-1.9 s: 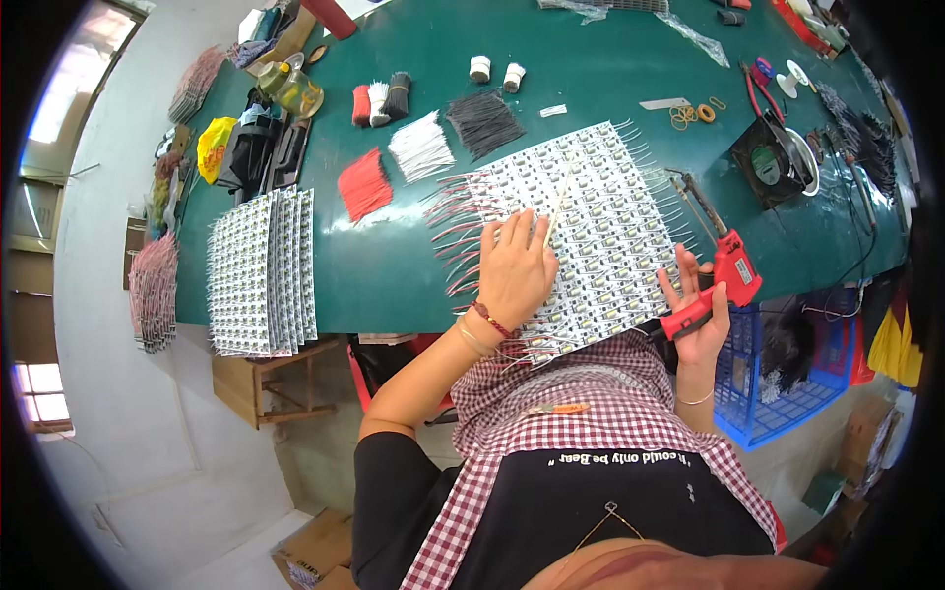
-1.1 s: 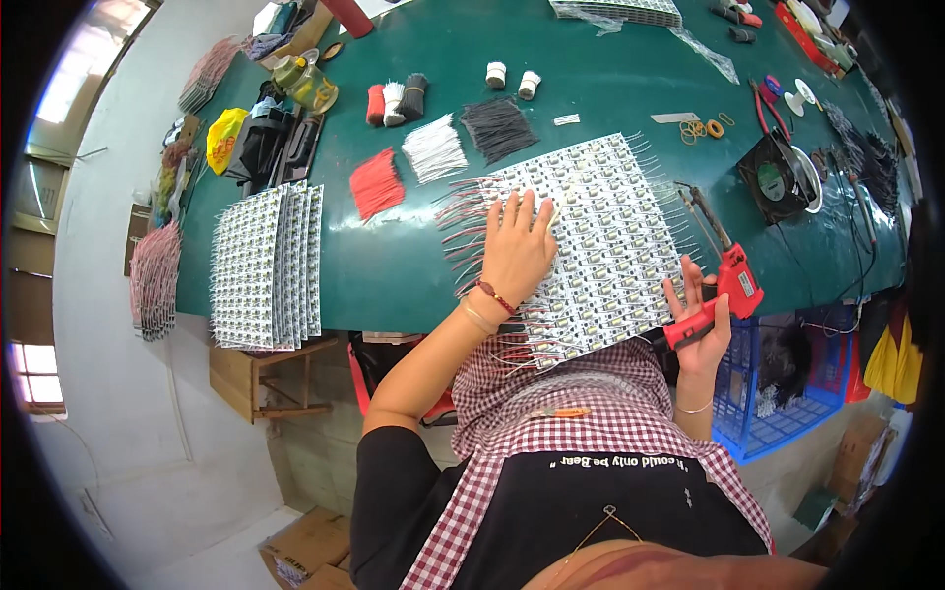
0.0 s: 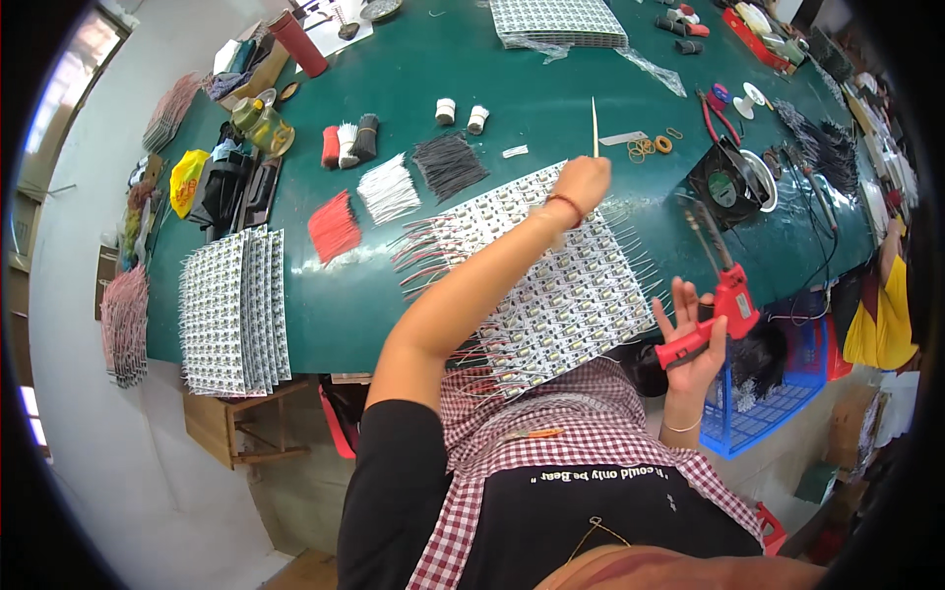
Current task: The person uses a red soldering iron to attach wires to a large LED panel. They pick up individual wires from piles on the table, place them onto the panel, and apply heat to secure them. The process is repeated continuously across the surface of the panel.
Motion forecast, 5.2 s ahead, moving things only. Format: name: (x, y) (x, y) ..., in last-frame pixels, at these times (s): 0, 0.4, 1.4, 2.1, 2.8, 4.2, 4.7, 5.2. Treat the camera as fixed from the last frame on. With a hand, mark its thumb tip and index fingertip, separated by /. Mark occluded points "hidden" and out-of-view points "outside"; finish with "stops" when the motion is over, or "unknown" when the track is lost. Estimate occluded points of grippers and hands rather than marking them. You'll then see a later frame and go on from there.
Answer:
red soldering gun: (734, 302) (755, 298) (733, 270) (693, 259) (647, 280) hidden (647, 288) (665, 226)
thin wooden stick: (595, 133) (605, 150) stops
small bunch of black wires: hidden hidden (446, 149) (400, 231) hidden (352, 229) (371, 237) (518, 293)
left hand: (600, 174)/(592, 181) (523, 128)/(523, 134) (447, 155)/(457, 155) (400, 233)/(411, 230) (485, 299)/(491, 288) (348, 228)/(361, 229) (380, 236)/(380, 219) (515, 300)/(527, 313)
right hand: (725, 319)/(709, 301) (750, 317)/(734, 297) (729, 297)/(704, 276) (694, 288)/(662, 272) (643, 296)/(617, 287) unknown

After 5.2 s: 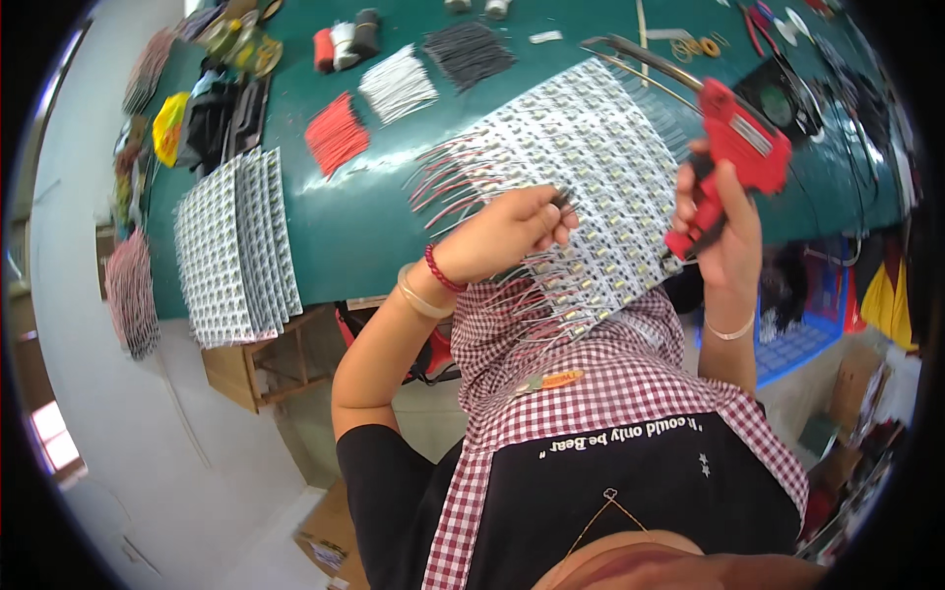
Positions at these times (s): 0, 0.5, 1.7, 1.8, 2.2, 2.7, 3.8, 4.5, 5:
red soldering gun: (738, 140) (641, 154) (668, 196) (675, 195) (682, 190) (681, 198) (634, 220) (655, 208) (665, 197)
small bunch of black wires: (561, 202) (635, 233) (584, 196) (590, 198) (576, 181) (601, 217) (599, 246) (604, 251) (612, 248)
left hand: (558, 211)/(572, 226) (642, 236)/(644, 253) (575, 180)/(577, 178) (583, 184)/(586, 184) (585, 181)/(593, 178) (601, 217)/(600, 224) (598, 259)/(594, 258) (605, 261)/(600, 251) (608, 256)/(606, 246)
right hand: (730, 165)/(695, 147) (627, 186)/(620, 198) (619, 241)/(625, 228) (624, 234)/(632, 221) (634, 229)/(641, 198) (639, 233)/(644, 216) (621, 259)/(625, 219) (628, 255)/(629, 234) (641, 243)/(638, 229)

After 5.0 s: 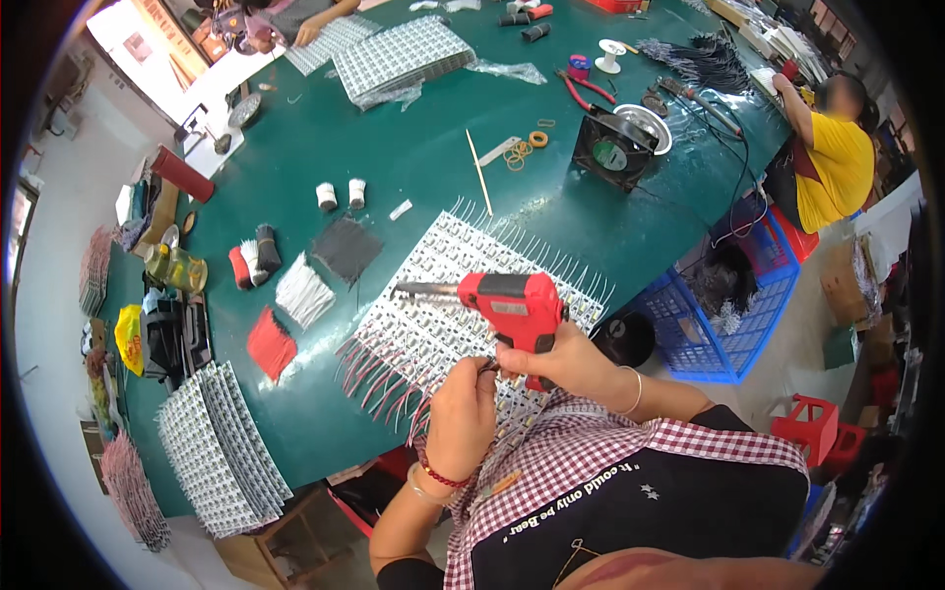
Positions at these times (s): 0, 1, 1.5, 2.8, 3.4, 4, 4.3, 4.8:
red soldering gun: (512, 307) (487, 283) (485, 292) (501, 290) (511, 273) (756, 161) (752, 176) (508, 298)
small bunch of black wires: (487, 367) (384, 316) (388, 316) (394, 321) (391, 321) (382, 327) (325, 332) (400, 324)
left hand: (489, 374)/(485, 366) (376, 322)/(380, 309) (380, 325)/(384, 313) (380, 325)/(386, 311) (379, 325)/(385, 310) (372, 325)/(378, 313) (321, 340)/(325, 327) (391, 331)/(396, 319)
right hand: (504, 355)/(504, 342) (480, 315)/(484, 314) (479, 326)/(486, 332) (491, 334)/(493, 335) (495, 311)/(497, 299) (733, 164)/(719, 159) (734, 187)/(720, 172) (504, 334)/(500, 325)

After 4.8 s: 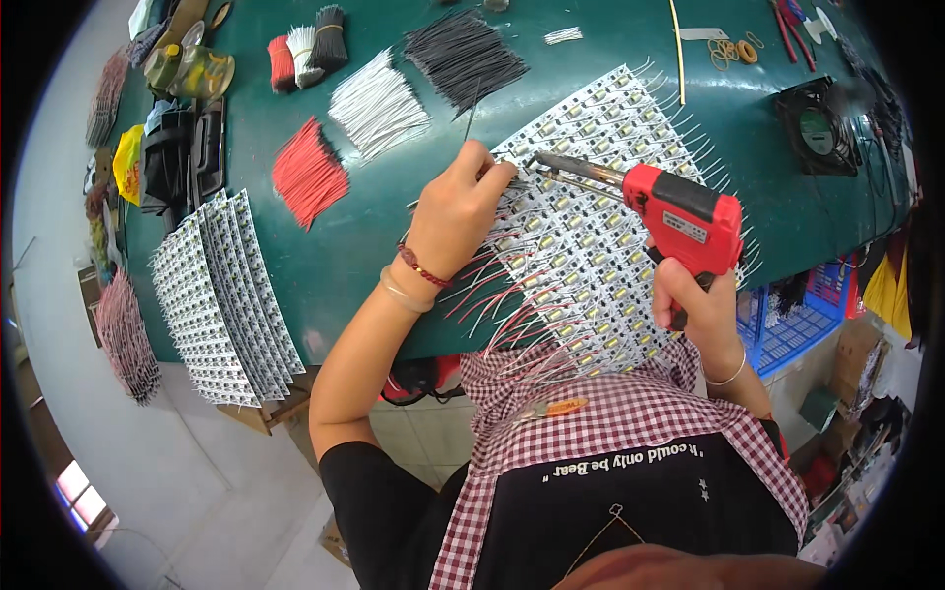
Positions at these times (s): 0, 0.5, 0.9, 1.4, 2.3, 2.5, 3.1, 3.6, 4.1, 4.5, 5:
red soldering gun: (681, 218) (667, 233) (675, 234) (708, 246) (684, 258) (701, 260) (717, 276) (698, 280) (690, 287) (689, 291) (697, 298)
small bunch of black wires: (511, 181) (518, 189) (520, 190) (449, 169) (532, 210) (533, 210) (488, 188) (538, 228) stops
left hand: (492, 186)/(509, 175) (494, 189)/(512, 175) (495, 189)/(514, 175) (437, 177)/(453, 152) (504, 207)/(526, 191) (506, 208)/(527, 191) (474, 181)/(484, 171) (515, 228)/(531, 209) stops
right hand: (661, 262)/(651, 243) (639, 278)/(640, 254) (653, 274)/(647, 259) (674, 288)/(673, 279) (654, 303)/(653, 279) (662, 306)/(661, 282) (688, 310)/(681, 281) (667, 321)/(663, 301) (657, 329)/(654, 312) (654, 333)/(652, 322) (661, 336)/(659, 319)

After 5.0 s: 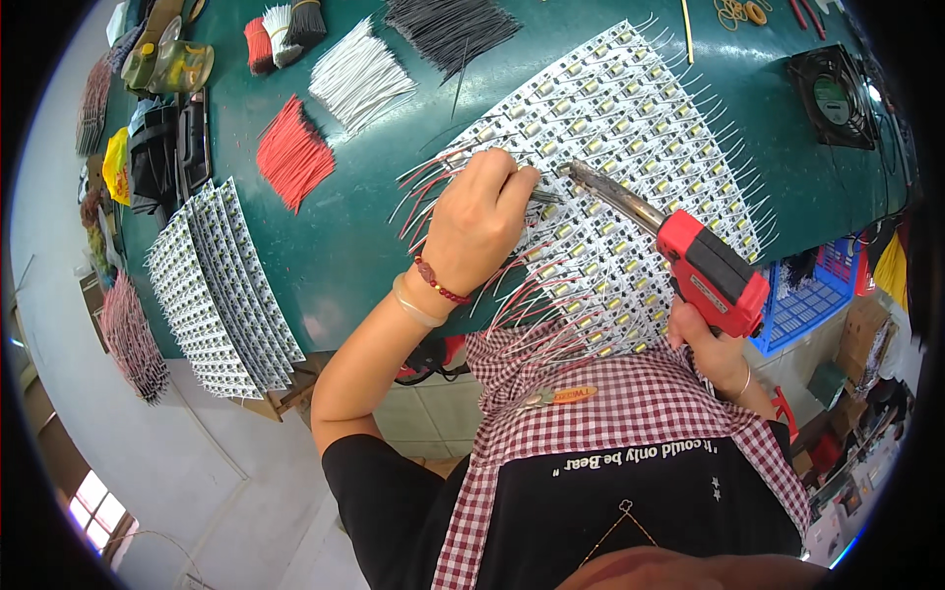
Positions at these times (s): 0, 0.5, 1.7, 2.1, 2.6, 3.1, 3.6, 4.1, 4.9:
red soldering gun: (710, 271) (729, 276) (712, 288) (707, 286) (729, 287) (743, 280) (711, 203) (707, 209) (718, 206)
small bunch of black wires: (540, 196) (504, 205) (559, 221) (558, 222) (560, 222) (529, 212) (635, 259) (645, 258) (642, 269)
left hand: (509, 196)/(531, 175) (476, 207)/(495, 175) (535, 219)/(546, 191) (535, 218)/(546, 190) (539, 214)/(554, 188) (506, 200)/(519, 191) (620, 271)/(621, 269) (625, 264)/(622, 260) (624, 272)/(623, 268)
right hand: (672, 312)/(670, 294) (692, 314)/(686, 273) (677, 321)/(670, 305) (672, 323)/(667, 308) (691, 317)/(689, 277) (708, 314)/(703, 269) (666, 261)/(666, 207) (653, 268)/(662, 219) (665, 262)/(669, 218)

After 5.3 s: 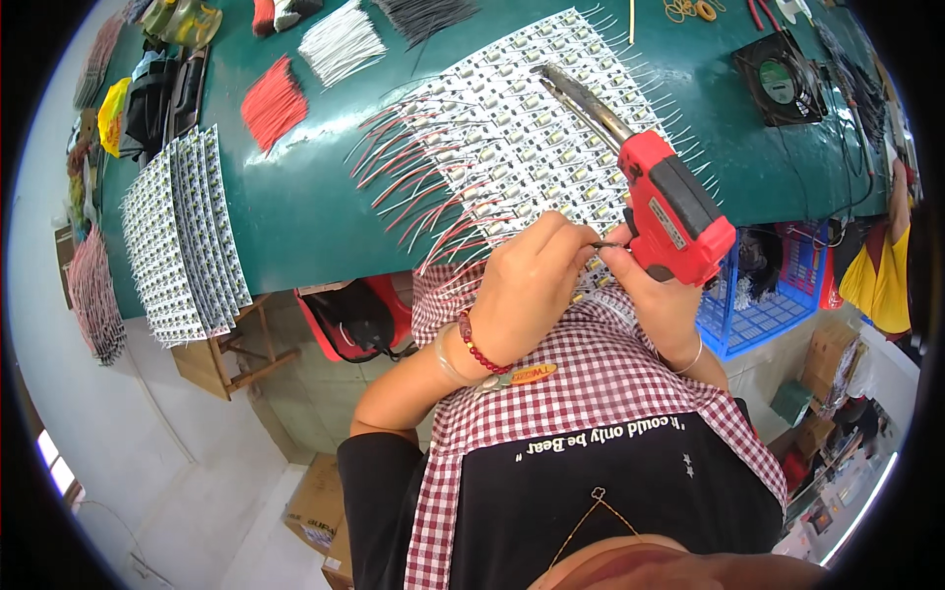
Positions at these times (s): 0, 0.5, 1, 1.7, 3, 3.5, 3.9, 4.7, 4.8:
red soldering gun: (672, 209) (688, 211) (663, 246) (670, 255) (679, 257) (661, 275) (669, 279) stops
small bunch of black wires: (601, 245) (481, 199) (494, 193) (499, 198) (435, 183) (506, 209) (511, 213) stops
left hand: (580, 250)/(589, 239) (478, 187)/(494, 173) (477, 184)/(499, 163) (484, 187)/(505, 167) (421, 177)/(440, 158) (493, 192)/(512, 179) (496, 198)/(511, 180) stops
right hand: (604, 251)/(612, 234) (637, 247)/(637, 218) (629, 275)/(626, 255) (635, 278)/(635, 299) (642, 283)/(638, 252) (623, 305)/(621, 301) (632, 303)/(627, 306) (634, 305)/(625, 300) (634, 306)/(626, 308)

